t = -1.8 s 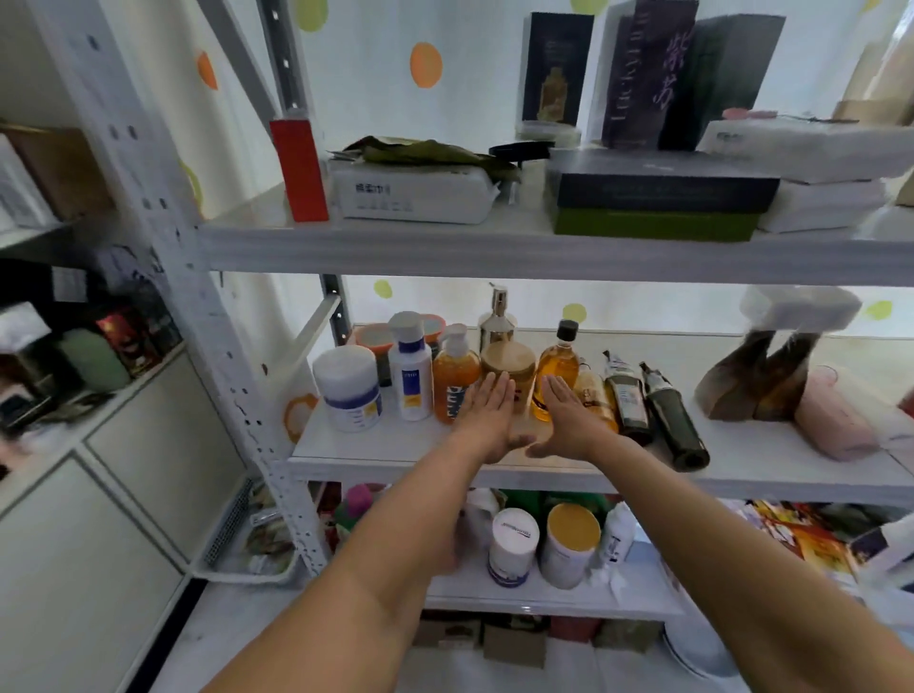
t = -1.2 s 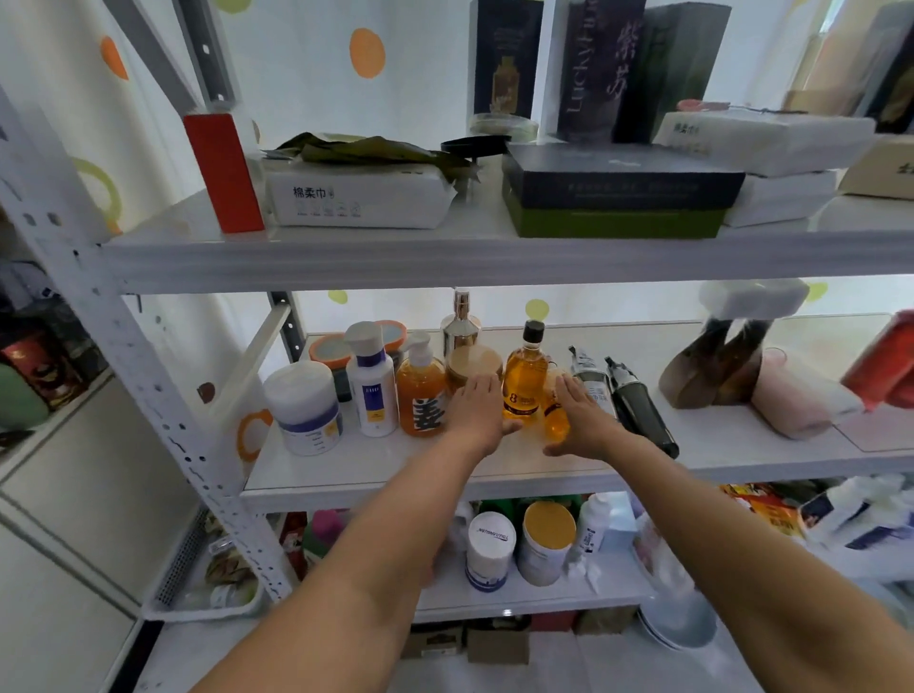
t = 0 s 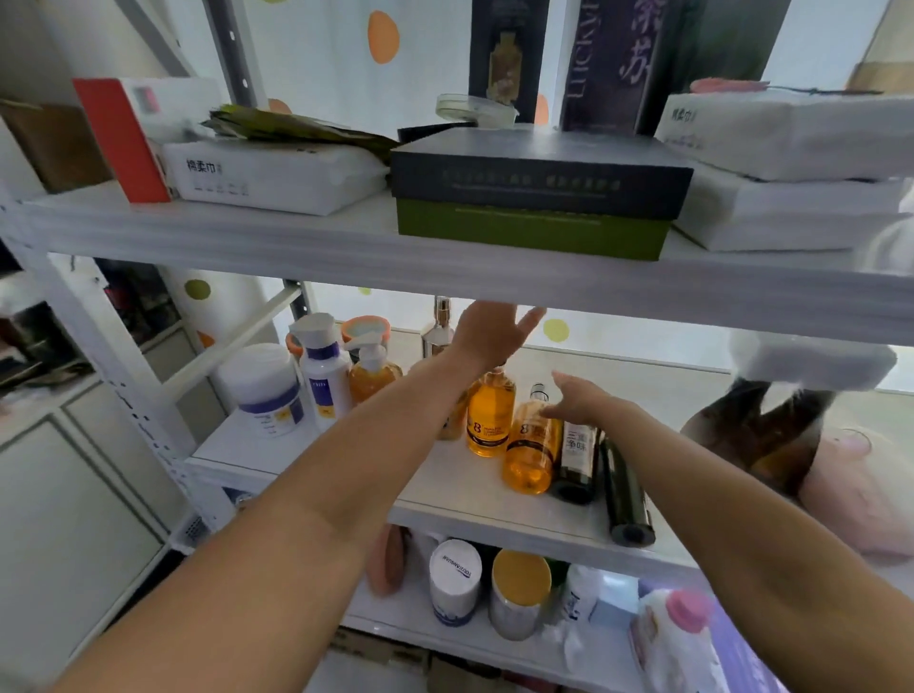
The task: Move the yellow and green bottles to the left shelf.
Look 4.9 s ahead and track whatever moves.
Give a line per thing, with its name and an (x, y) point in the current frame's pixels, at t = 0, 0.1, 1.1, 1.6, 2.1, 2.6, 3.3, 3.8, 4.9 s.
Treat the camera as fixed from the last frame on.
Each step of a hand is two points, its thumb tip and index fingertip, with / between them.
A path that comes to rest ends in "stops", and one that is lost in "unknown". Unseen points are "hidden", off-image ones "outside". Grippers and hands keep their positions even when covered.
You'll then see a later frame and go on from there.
yellow bottle with black cap: (531, 446) (531, 446) (536, 416) (537, 419) (536, 430) (535, 415) stops
dark green pump bottle with white tag: (577, 460) (577, 460) (577, 460) (577, 460) (577, 460) (577, 460) (576, 447) (580, 448) (604, 417)
left hand: (537, 303)/(517, 293) (560, 328)/(549, 326) (548, 444)/(516, 452) (541, 476)/(524, 485) (565, 485)/(551, 489) (597, 474)/(576, 489) (575, 486)/(552, 493) (580, 477)/(551, 488) (632, 462)/(599, 483)
right hand: (538, 412)/(553, 371) (543, 407)/(553, 375) (527, 360)/(523, 361) (537, 387)/(532, 366) (535, 414)/(524, 379) (600, 415)/(601, 379) (564, 416)/(575, 386) (558, 414)/(580, 376) (582, 413)/(621, 354)

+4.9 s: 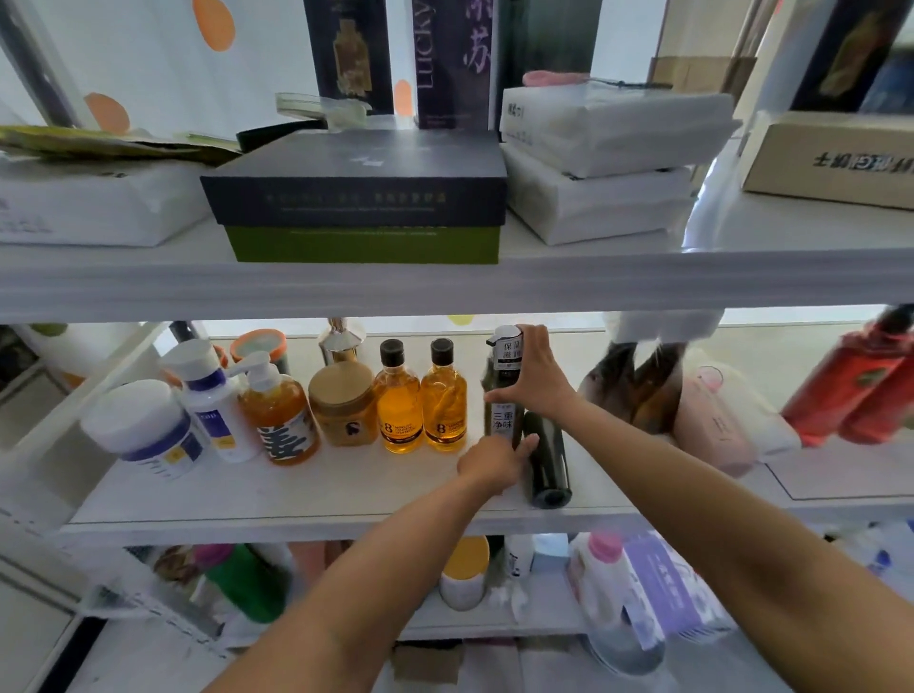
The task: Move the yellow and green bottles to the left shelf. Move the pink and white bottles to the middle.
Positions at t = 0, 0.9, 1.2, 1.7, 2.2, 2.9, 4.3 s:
dark green pump bottle with white tag: (546, 460) (553, 450) (541, 444) (551, 407) (551, 398) (556, 405) (551, 406)
left hand: (534, 433)/(510, 457) (571, 466)/(545, 464) (555, 458)/(537, 458) (559, 460)/(551, 445) (556, 464)/(544, 458) (564, 480)/(553, 473) (718, 446)/(678, 444)
right hand: (483, 397)/(512, 335) (525, 420)/(565, 400) (538, 396)/(552, 412) (549, 365)/(545, 368) (553, 368)/(552, 347) (567, 398)/(570, 363) (715, 439)/(725, 426)

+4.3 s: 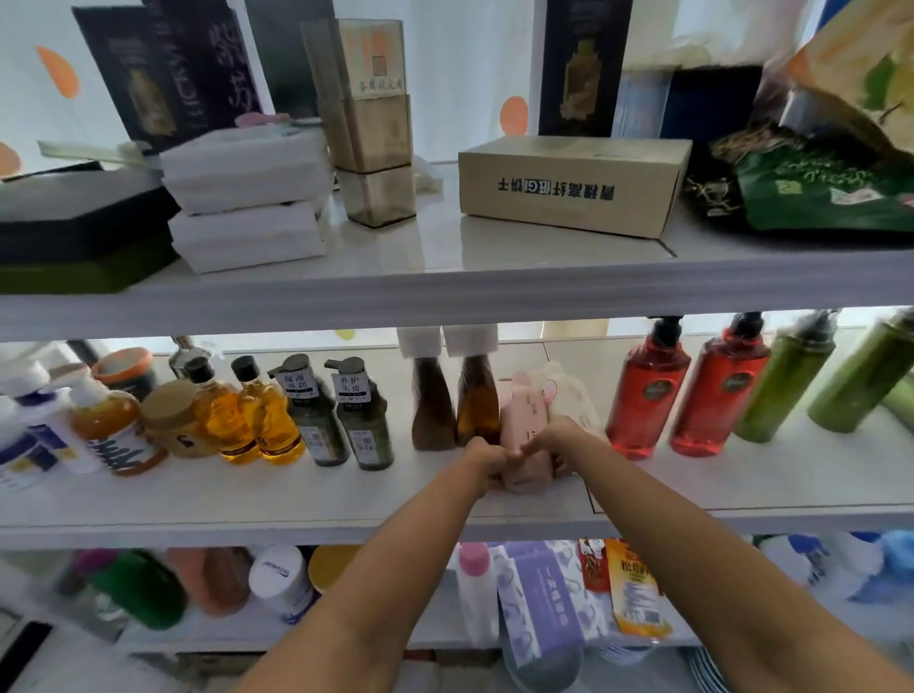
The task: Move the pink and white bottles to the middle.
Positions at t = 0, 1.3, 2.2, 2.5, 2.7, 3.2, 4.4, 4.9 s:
pink pump bottle: (524, 433) (533, 398) stops
red pump bottle: (647, 394) (647, 394) (647, 394) (647, 394) (642, 392) (667, 394) stops
left hand: (529, 457)/(507, 455) (511, 425)/(508, 417) (563, 432)/(560, 451) (635, 425)/(600, 387) (664, 432)/(612, 375) (676, 414)/(657, 379) (586, 441)/(558, 455) (608, 458)/(580, 449)
right hand: (518, 450)/(545, 437) (540, 436)/(552, 385) (575, 428)/(580, 411) (651, 439)/(679, 434) (687, 441)/(746, 414) (713, 419)/(735, 396) (574, 432)/(584, 438) (595, 443)/(595, 419)

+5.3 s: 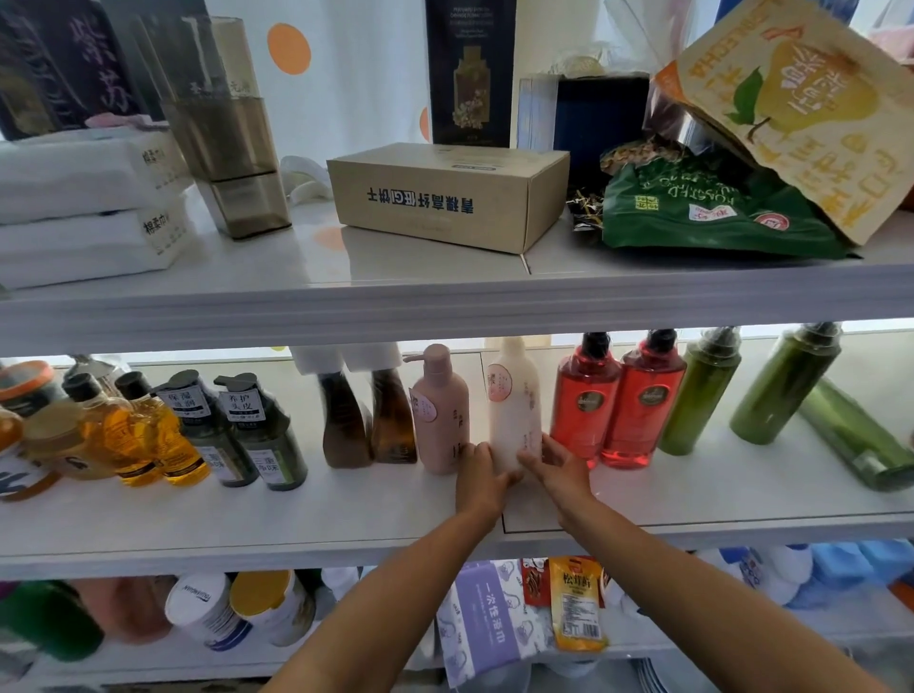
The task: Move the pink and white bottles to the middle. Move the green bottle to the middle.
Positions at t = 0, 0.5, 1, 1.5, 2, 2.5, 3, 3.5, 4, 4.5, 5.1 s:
olive green pump bottle: (858, 436) (858, 436) (858, 436) (858, 436) (857, 416) (821, 423) (837, 417) (848, 407) (881, 408) (883, 399) (862, 391)
left hand: (524, 469)/(500, 454) (508, 468)/(498, 455) (512, 493)/(493, 472) (733, 546)/(677, 506) (848, 484)/(806, 455) (841, 412)/(802, 424) (861, 417)/(850, 428) (893, 446)/(847, 419) (904, 450)/(866, 417) (901, 434)/(863, 385) (849, 441)/(823, 423)
right hand: (521, 454)/(528, 433) (523, 457)/(526, 463) (532, 483)/(549, 471) (794, 559)/(744, 491) (884, 452)/(900, 440) (852, 428)/(838, 435) (862, 414)/(845, 423) (878, 403)/(845, 395) (879, 398)/(879, 373) (885, 390)/(904, 357) (852, 404)/(882, 361)

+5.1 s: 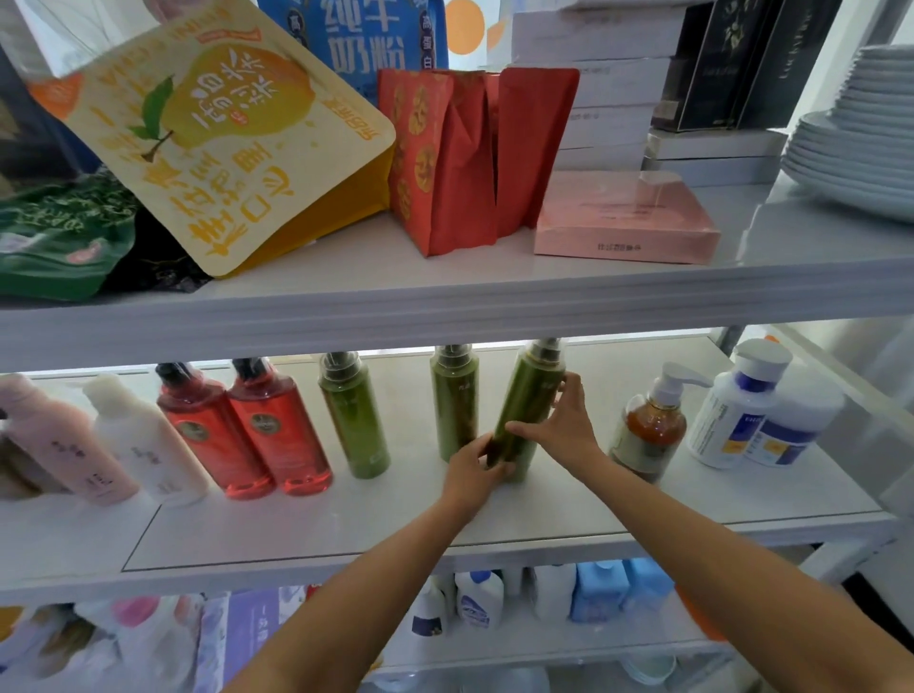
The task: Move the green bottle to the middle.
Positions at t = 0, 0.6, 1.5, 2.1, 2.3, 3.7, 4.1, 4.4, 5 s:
light green pump bottle: (354, 417) (354, 417) (354, 417) (355, 412) (366, 411) (468, 413) stops
olive green pump bottle: (456, 402) (466, 402) (514, 411) stops
olive green pump bottle: (526, 410) (511, 413) (561, 413) stops
left hand: (513, 463)/(507, 442) (483, 436)/(458, 404) (509, 465)/(484, 433) (388, 455)/(342, 434) (394, 451)/(357, 431) (658, 474)/(613, 417) (671, 447)/(648, 411) (567, 478)/(551, 490) (495, 430)/(465, 393)
right hand: (506, 424)/(549, 378) (497, 454)/(517, 413) (531, 476)/(575, 458) (411, 463)/(432, 421) (448, 469)/(455, 447) (613, 475)/(649, 444) (635, 463)/(662, 440) (618, 496)/(658, 485) (551, 440)/(563, 398)

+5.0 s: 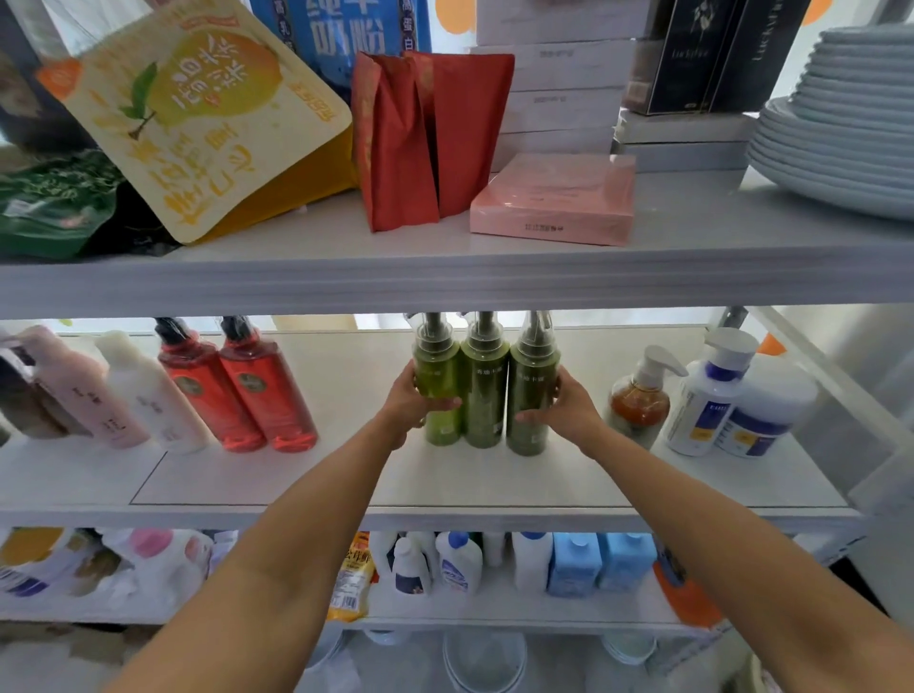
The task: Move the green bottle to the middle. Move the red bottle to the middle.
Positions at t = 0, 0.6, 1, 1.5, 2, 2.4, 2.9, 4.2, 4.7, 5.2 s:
pink pump bottle: (86, 390) (86, 390) (86, 390) (86, 390) (86, 390) (86, 390) (86, 390) (86, 390) (81, 390) (120, 389)
red pump bottle: (211, 391) (211, 391) (211, 391) (211, 391) (211, 391) (211, 391) (206, 390) (313, 389) stops
red pump bottle: (267, 391) (267, 391) (267, 391) (267, 391) (267, 391) (267, 391) (268, 390) (366, 389) stops
light green pump bottle: (438, 386) (445, 390) (446, 392) (454, 391) stops
olive green pump bottle: (484, 387) (484, 387) (484, 387) (498, 388) (504, 402) stops
olive green pump bottle: (533, 391) (560, 392) (563, 389) (563, 389) (563, 389) (563, 389) (563, 389) (563, 389) hidden hidden
left hand: (462, 402)/(440, 367) (473, 405)/(442, 370) (471, 405)/(442, 370) (467, 417)/(451, 383) (454, 451)/(417, 409) (250, 453)/(227, 447) (214, 410)/(206, 411) (247, 432)/(238, 430) (97, 413)/(60, 388) (120, 412)/(108, 390)
right hand: (516, 415)/(534, 377) (536, 416)/(565, 378) (509, 440)/(537, 421) (478, 384)/(517, 339) (474, 454)/(505, 436) (310, 477)/(351, 421) (263, 426)/(290, 388) (346, 460)/(362, 459) (142, 420)/(197, 372) (145, 420)/(185, 381)

